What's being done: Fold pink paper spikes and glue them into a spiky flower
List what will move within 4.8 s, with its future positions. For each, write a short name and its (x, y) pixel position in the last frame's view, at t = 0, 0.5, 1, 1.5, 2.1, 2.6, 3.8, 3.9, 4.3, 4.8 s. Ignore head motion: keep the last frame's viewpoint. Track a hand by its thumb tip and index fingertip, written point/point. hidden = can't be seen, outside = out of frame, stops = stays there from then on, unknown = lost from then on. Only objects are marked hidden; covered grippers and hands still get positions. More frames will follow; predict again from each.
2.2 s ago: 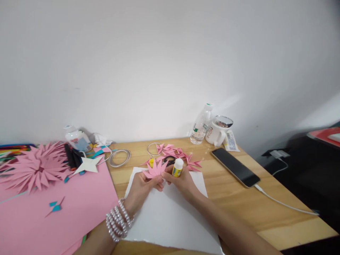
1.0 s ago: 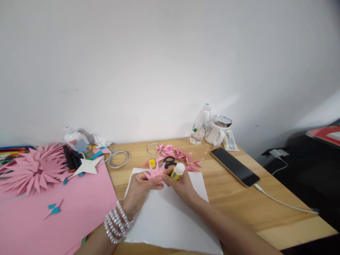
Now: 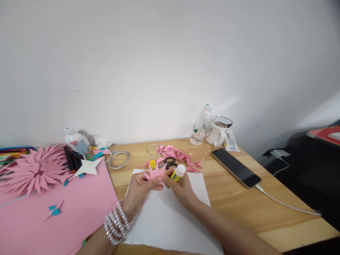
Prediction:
small pink paper spike fan: (155, 174) (154, 173) (154, 173) (155, 174) (155, 179) (149, 173) (149, 171) (148, 171) stops
yellow and white glue stick: (178, 174) (177, 171) (177, 172) (178, 173) (173, 175) (167, 166) (167, 169) (166, 170) (163, 169) (162, 169)
left hand: (163, 179)/(165, 180) (163, 177)/(164, 180) (162, 176)/(162, 178) (161, 175)/(162, 178) (162, 178)/(162, 182) (155, 169)/(156, 174) (152, 169)/(153, 175) (152, 168)/(152, 175) (151, 168)/(151, 173) (150, 167)/(151, 171)
right hand: (163, 175)/(166, 180) (162, 176)/(164, 180) (161, 176)/(157, 173) (162, 177)/(158, 172) (160, 181)/(164, 173) (166, 170)/(168, 168) (168, 171)/(167, 169) (169, 170)/(166, 170) (168, 173)/(164, 173) (167, 174)/(163, 175)

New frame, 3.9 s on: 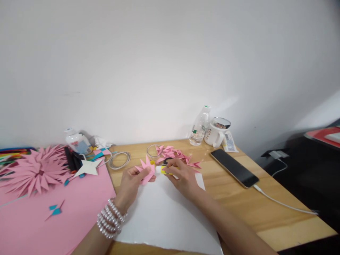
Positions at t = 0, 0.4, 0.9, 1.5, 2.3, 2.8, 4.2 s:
small pink paper spike fan: (148, 171) (146, 172) (146, 171) (146, 171) (147, 172) (159, 182) (161, 187)
yellow and white glue stick: (166, 171) (163, 169) (162, 170) (162, 170) (163, 169) (172, 161) (174, 166)
left hand: (151, 169)/(152, 175) (150, 168)/(151, 173) (150, 167)/(151, 171) (150, 167)/(150, 172) (151, 168)/(150, 173) (155, 183)/(159, 180) (155, 189)/(162, 184)
right hand: (168, 170)/(166, 171) (167, 174)/(164, 173) (167, 174)/(163, 175) (167, 175)/(162, 177) (168, 172)/(164, 172) (175, 159)/(177, 158) (177, 164)/(177, 160)

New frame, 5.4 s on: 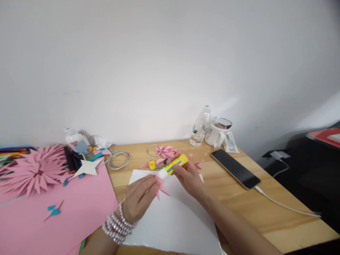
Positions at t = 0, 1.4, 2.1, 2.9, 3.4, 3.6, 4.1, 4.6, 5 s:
small pink paper spike fan: (160, 188) (156, 182) (155, 180) (152, 176) (154, 176) stops
yellow and white glue stick: (173, 166) (173, 169) (197, 150) (181, 165) (177, 169) (176, 171) stops
folded pink paper spike: hidden hidden hidden (167, 166) (163, 169) (161, 170) stops
left hand: (154, 189)/(161, 184) (150, 183)/(156, 178) (150, 181)/(156, 177) (159, 173)/(156, 179) (160, 176)/(157, 182) stops
right hand: (174, 165)/(175, 161) (172, 170)/(176, 163) (194, 157)/(193, 153) (170, 170)/(172, 170) (165, 175)/(163, 173) (164, 176)/(161, 177) (162, 180)/(164, 178) stops

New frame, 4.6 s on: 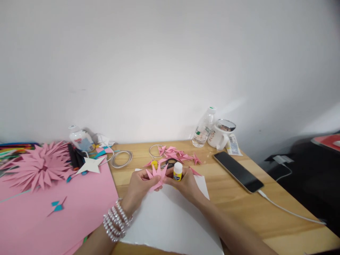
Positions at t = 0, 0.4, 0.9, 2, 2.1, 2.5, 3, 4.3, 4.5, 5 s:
small pink paper spike fan: (157, 176) (158, 176) (158, 176) (157, 179) (157, 178) (155, 177) (158, 185) (150, 178) stops
yellow and white glue stick: (177, 173) (178, 173) (178, 172) (176, 172) (176, 171) (175, 173) (175, 173) (168, 173) stops
left hand: (163, 177)/(159, 182) (163, 177)/(160, 182) (163, 177)/(160, 183) (165, 179)/(157, 186) (164, 177)/(155, 186) (162, 174)/(157, 182) (165, 179)/(157, 187) (157, 174)/(152, 177) stops
right hand: (163, 180)/(165, 178) (164, 180)/(167, 179) (164, 179)/(167, 181) (161, 180)/(170, 179) (160, 180)/(169, 178) (163, 182)/(171, 178) (167, 187)/(173, 180) (165, 176)/(163, 167) (166, 176)/(165, 168) (167, 175)/(167, 168)

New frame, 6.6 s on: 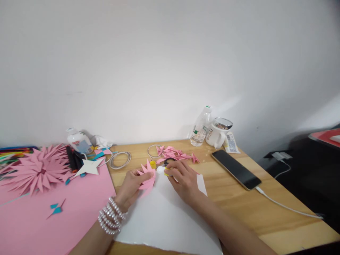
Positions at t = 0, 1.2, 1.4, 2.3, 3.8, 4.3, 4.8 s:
small pink paper spike fan: (148, 177) (154, 188) (154, 190) (153, 181) (160, 187) (158, 186) (156, 183)
yellow and white glue stick: (166, 171) (168, 170) (168, 172) (173, 165) (174, 163) (175, 165) (173, 168)
left hand: (155, 174)/(150, 181) (163, 189)/(154, 192) (164, 191)/(154, 194) (160, 178)/(154, 186) (156, 188)/(160, 185) (153, 186)/(158, 182) (151, 184)/(155, 180)
right hand: (170, 171)/(165, 174) (171, 163)/(170, 164) (170, 165)/(169, 165) (173, 161)/(175, 153) (175, 164)/(180, 156) (175, 167)/(182, 160) (173, 171)/(182, 164)

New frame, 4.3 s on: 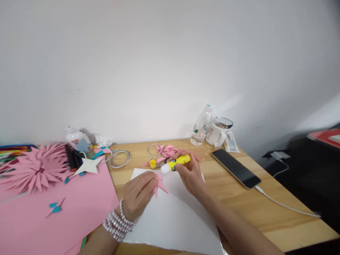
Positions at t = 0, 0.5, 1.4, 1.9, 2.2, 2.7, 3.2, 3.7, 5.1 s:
small pink paper spike fan: (159, 184) (157, 181) (159, 183) (158, 183) (157, 181) (156, 178) (151, 174) (154, 180) (148, 173)
yellow and white glue stick: (176, 164) (174, 167) (173, 164) (170, 164) (172, 166) (172, 167) (172, 169) (174, 159) (197, 148)
left hand: (154, 185)/(159, 181) (152, 182)/(156, 179) (155, 185)/(159, 180) (153, 184)/(158, 181) (153, 183)/(157, 179) (153, 180)/(157, 176) (148, 177)/(152, 173) (148, 180)/(154, 176) (153, 168)/(151, 174)
right hand: (176, 166)/(183, 158) (174, 170)/(183, 162) (179, 159)/(177, 160) (177, 161)/(177, 160) (177, 165)/(182, 164) (178, 168)/(186, 166) (177, 170)/(184, 167) (180, 157)/(179, 156) (196, 155)/(199, 154)

